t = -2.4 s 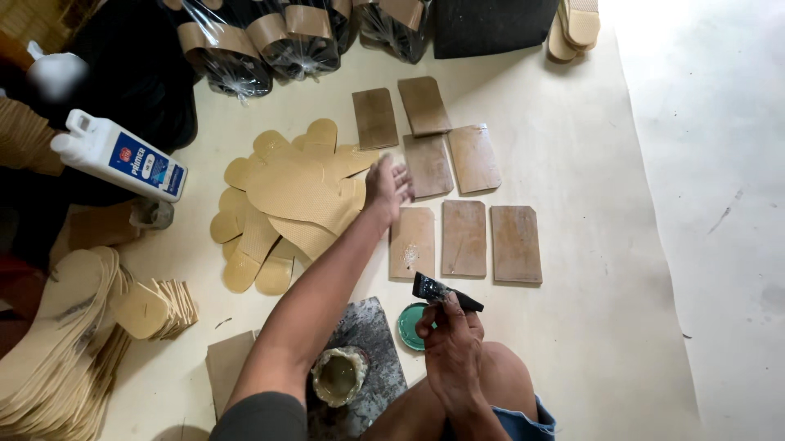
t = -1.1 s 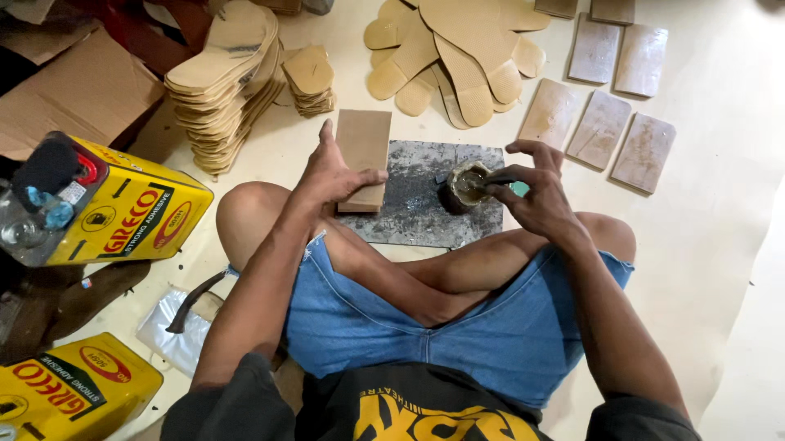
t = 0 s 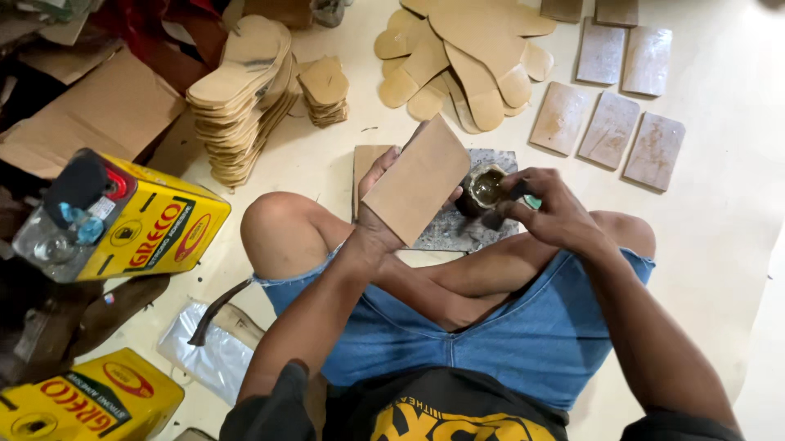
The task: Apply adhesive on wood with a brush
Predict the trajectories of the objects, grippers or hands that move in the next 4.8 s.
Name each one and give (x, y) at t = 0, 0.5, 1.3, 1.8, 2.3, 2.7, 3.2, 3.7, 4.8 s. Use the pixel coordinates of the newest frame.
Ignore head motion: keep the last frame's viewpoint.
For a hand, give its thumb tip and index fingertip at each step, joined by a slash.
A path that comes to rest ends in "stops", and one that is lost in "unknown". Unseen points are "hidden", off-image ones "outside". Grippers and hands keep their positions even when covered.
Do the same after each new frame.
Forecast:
black glue brush: (508, 203) (425, 228) (488, 137) (483, 132) (484, 137) (465, 169) (490, 160) (465, 179) (433, 183)
rectangular tan wood piece: (417, 179) (423, 185) (429, 201) (423, 191) (417, 186) stops
left hand: (390, 144)/(431, 140) (382, 164)/(432, 156) (400, 165)/(448, 174) (403, 167)/(438, 169) (396, 165)/(425, 161) (393, 165)/(422, 160) (389, 169)/(414, 161) (374, 162)/(399, 155) (402, 161)/(432, 162)
right hand: (504, 206)/(508, 200) (411, 229)/(411, 223) (487, 135)/(489, 131) (480, 129)/(482, 126) (481, 134)/(485, 130) (463, 163)/(468, 160) (489, 156)/(493, 150) (463, 172)/(466, 167) (434, 181)/(432, 175)

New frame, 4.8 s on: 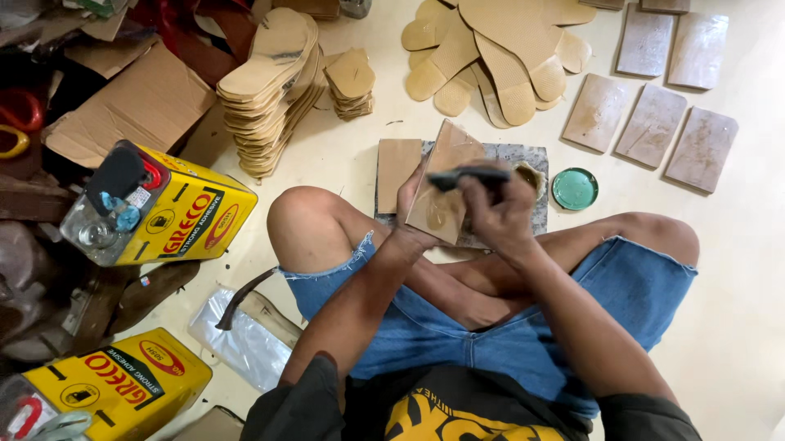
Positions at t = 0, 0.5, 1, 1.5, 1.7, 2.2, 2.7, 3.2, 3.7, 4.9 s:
black glue brush: (464, 178) (472, 189) (441, 204) (445, 238) (482, 195) (455, 223) (512, 161) (487, 220) (481, 210) (474, 174)
rectangular tan wood piece: (446, 181) (439, 179) (437, 177) (440, 180) (440, 181) (438, 180) (439, 181) (430, 182) (434, 177) (433, 173)
left hand: (431, 154)/(462, 154) (413, 150)/(448, 145) (398, 155)/(448, 142) (399, 145)/(456, 145) (398, 147)/(455, 144) (394, 141)/(454, 141) (387, 148)/(448, 148) (381, 150)/(431, 146) (384, 151)/(433, 145) (401, 147)/(446, 141)
right hand: (464, 175)/(463, 169) (469, 183)/(466, 178) (438, 206)/(433, 201) (440, 237)/(436, 230) (479, 197)/(478, 188) (445, 222)/(439, 214) (514, 159)/(511, 151) (474, 224)/(474, 215) (482, 208)/(480, 200) (476, 174)/(474, 168)

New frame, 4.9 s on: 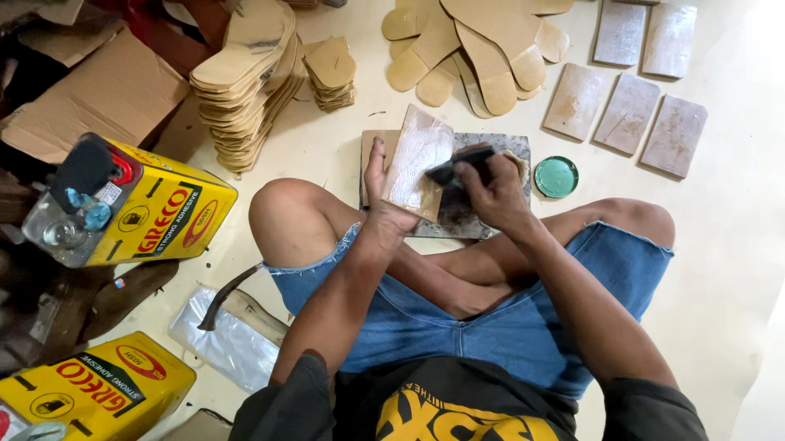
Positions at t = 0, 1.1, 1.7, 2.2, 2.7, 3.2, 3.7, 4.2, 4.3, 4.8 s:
black glue brush: (459, 163) (514, 202) (550, 173) (518, 199) (490, 158) (462, 193) (447, 181) (424, 197) (446, 168) (488, 137)
rectangular tan wood piece: (418, 163) (410, 162) (416, 167) (423, 170) (423, 166) (406, 158) (410, 162) (421, 166) (426, 173) (437, 180)
small open glue jar: (510, 169) (499, 196) (517, 183) (522, 182) (473, 203) (527, 183) stops
left hand: (384, 137)/(430, 130) (382, 137)/(411, 135) (391, 143)/(418, 137) (395, 140)/(431, 136) (388, 140)/(427, 134) (371, 137)/(399, 124) (380, 146)/(409, 138) (398, 149)/(428, 137) (401, 153)/(434, 142) (426, 155)/(455, 155)
right hand: (461, 163)/(459, 157) (513, 204)/(513, 201) (543, 169)/(548, 161) (514, 196)/(515, 214) (490, 155)/(486, 151) (465, 192)/(464, 189) (444, 184)/(445, 176) (421, 196)/(417, 193) (442, 162)/(445, 155) (479, 130)/(482, 131)

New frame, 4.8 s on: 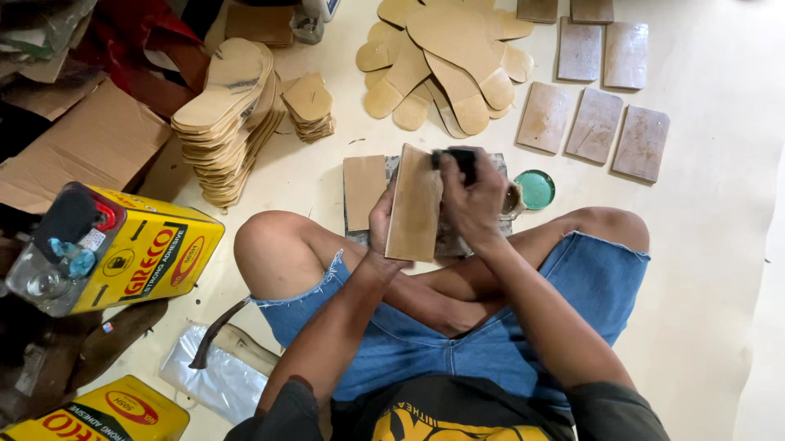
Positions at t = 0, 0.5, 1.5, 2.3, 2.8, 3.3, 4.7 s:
black glue brush: (456, 160) (421, 179) (499, 169) (479, 134) (487, 133) (475, 156) (780, 60)
rectangular tan wood piece: (413, 203) (410, 206) (427, 212) (350, 201) (341, 190) (430, 173) (680, 75)
small open glue jar: (508, 200) (508, 200) (473, 195) (422, 169) stops
left hand: (401, 181)/(428, 179) (375, 169)/(403, 165) (409, 184)/(438, 182) (318, 184)/(351, 170) (285, 195)/(324, 169) (383, 160)/(411, 145) (212, 230)/(209, 214)
right hand: (447, 155)/(450, 155) (412, 180)/(405, 175) (504, 167)/(495, 159) (482, 131)/(476, 127) (492, 134)/(488, 129) (485, 157)/(461, 124) outside/(770, 76)

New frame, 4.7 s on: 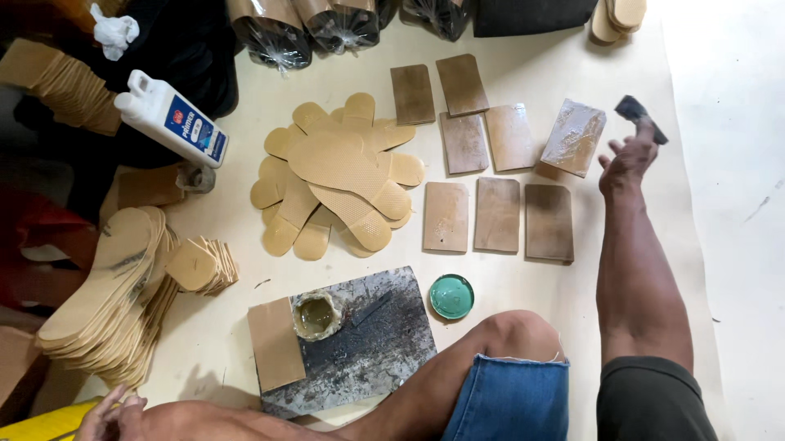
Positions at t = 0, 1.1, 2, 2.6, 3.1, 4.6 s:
black glue brush: (640, 119) (421, 252) (336, 304) (326, 295) (356, 316) (236, 323)
rectangular tan wood piece: (276, 343) (263, 355) outside outside (239, 355) (244, 377)
left hand: (128, 407)/(127, 386) (285, 344)/(257, 312) outside outside (180, 357)/(230, 334) (172, 371)/(241, 343)
right hand: (643, 118)/(641, 129) (414, 253)/(423, 238) (333, 307)/(329, 296) (323, 308)/(332, 297) (350, 330)/(356, 318) (233, 324)/(229, 317)

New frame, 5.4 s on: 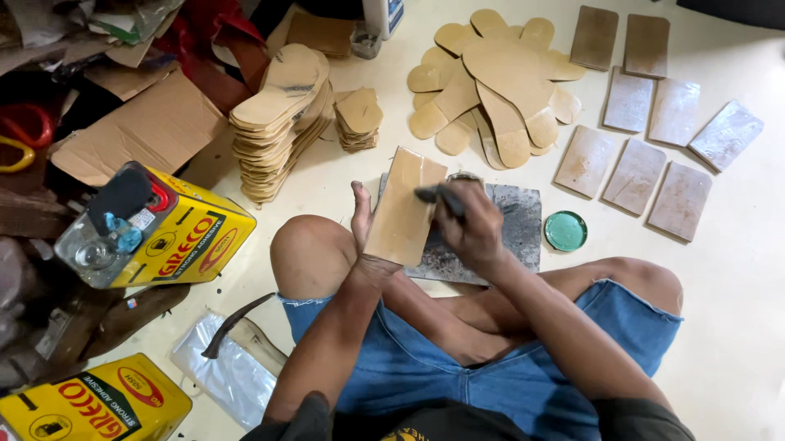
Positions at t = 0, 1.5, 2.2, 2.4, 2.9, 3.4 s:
black glue brush: (442, 197) (445, 210) (426, 215) (441, 195) (443, 205) (436, 216)
right hand: (437, 198)/(437, 189) (442, 205)/(444, 204) (419, 214)/(416, 205) (441, 196)/(439, 187) (439, 205)/(434, 202) (436, 213)/(428, 207)

